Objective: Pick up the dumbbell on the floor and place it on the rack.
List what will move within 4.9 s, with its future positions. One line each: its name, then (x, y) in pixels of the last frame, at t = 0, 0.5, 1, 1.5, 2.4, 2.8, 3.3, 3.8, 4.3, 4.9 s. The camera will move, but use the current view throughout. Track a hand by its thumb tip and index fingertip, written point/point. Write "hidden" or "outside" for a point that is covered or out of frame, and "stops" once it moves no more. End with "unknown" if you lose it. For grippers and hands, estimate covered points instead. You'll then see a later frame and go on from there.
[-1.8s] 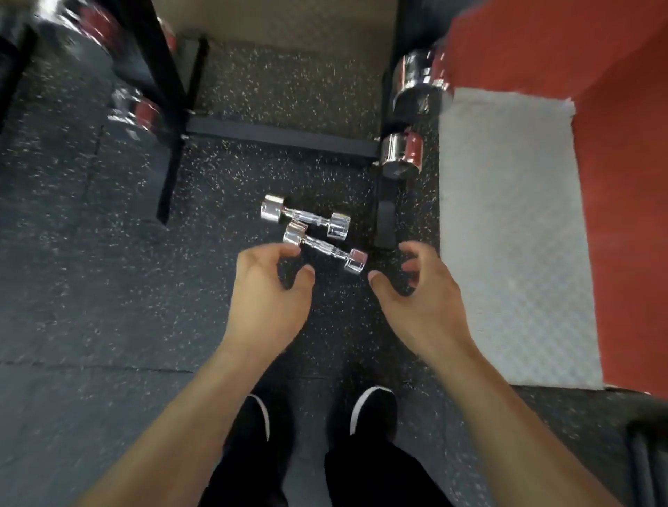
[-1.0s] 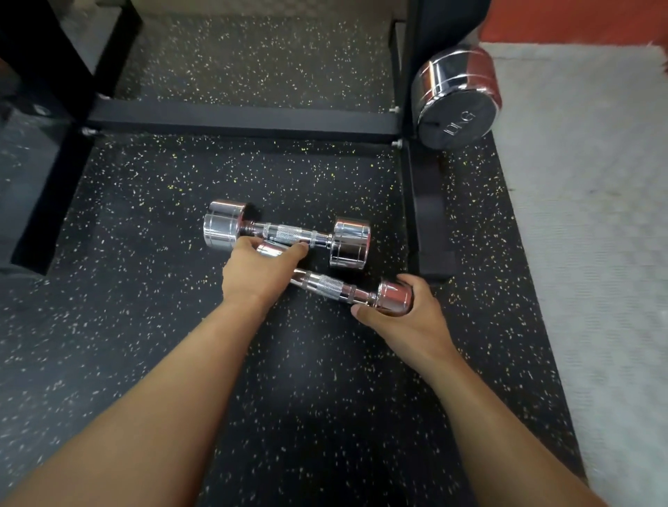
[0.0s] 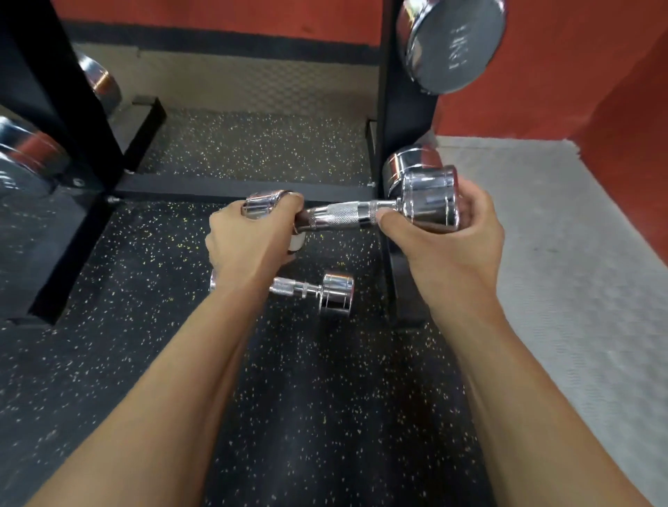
chrome 4 kg dumbbell: (347, 214) (346, 142) (342, 96) outside hidden hidden hidden hidden hidden hidden
left hand: (302, 197)/(299, 211) (291, 168)/(302, 195) unknown

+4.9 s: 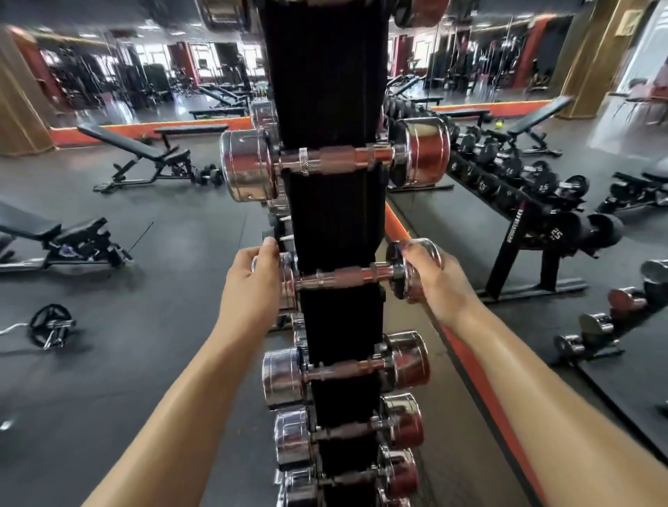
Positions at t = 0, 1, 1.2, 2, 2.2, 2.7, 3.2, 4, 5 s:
chrome 4 kg dumbbell: (344, 277) (325, 160) (325, 160) (325, 160) (325, 160) hidden hidden hidden hidden
left hand: (262, 237)/(275, 252) (206, 170)/(198, 161) (195, 161)/(184, 147) outside outside outside (201, 465)/(203, 465) (282, 499)/(296, 488) (272, 486)/(295, 485)
right hand: (399, 239)/(407, 273) (410, 170)/(418, 179) (363, 166)/(373, 173) outside outside outside outside outside outside

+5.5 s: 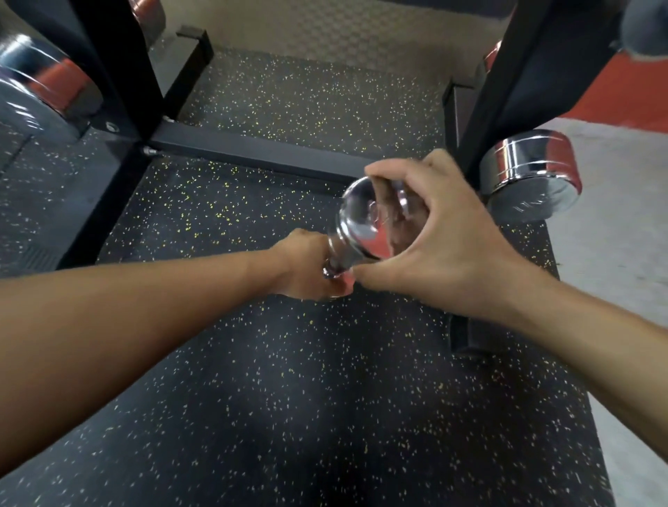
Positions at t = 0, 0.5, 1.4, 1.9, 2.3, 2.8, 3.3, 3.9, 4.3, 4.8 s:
chrome 5 kg dumbbell: (353, 243) (271, 214) (281, 226) hidden hidden (347, 310) (480, 299) hidden hidden hidden
left hand: (357, 286)/(346, 268) (338, 263)/(334, 241) (327, 263)/(332, 245) (327, 268)/(343, 249) (328, 273)/(334, 257) (321, 261)/(328, 255) (382, 267)/(370, 283) (350, 218)/(345, 223) unknown
right hand: (354, 277)/(363, 171) (305, 252)/(344, 158) (273, 276)/(357, 213) (266, 277)/(356, 209) (300, 287)/(333, 196) (354, 328)/(363, 216) (470, 343)/(491, 279) (573, 203)/(642, 55) unknown

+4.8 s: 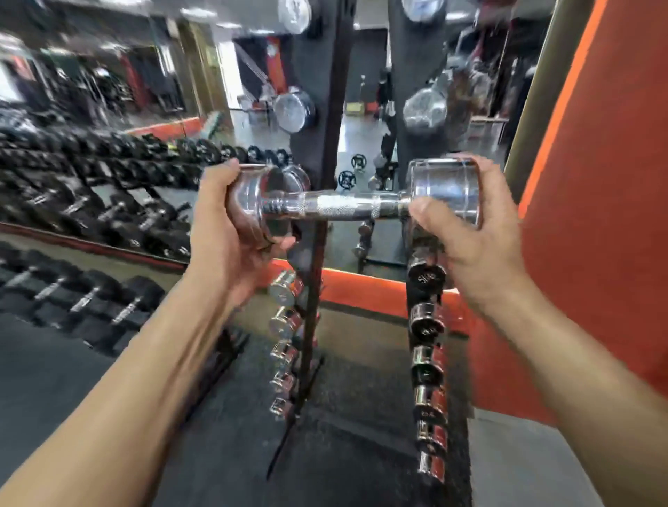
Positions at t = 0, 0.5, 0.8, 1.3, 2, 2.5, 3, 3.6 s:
chrome 5 kg dumbbell: (342, 205) outside (152, 2) (133, 69) (207, 122) (245, 183) (279, 210) (302, 223)
left hand: (241, 162)/(275, 178) outside outside (80, 25)/(79, 43) (202, 90)/(195, 99) (263, 156)/(256, 161) (298, 186)/(295, 188) (321, 197)/(326, 207)
right hand: (410, 207)/(441, 168) outside outside (167, 37)/(202, 37) (209, 119)/(232, 116) (232, 192)/(248, 193) (269, 215)/(282, 219) (293, 228)/(296, 230)

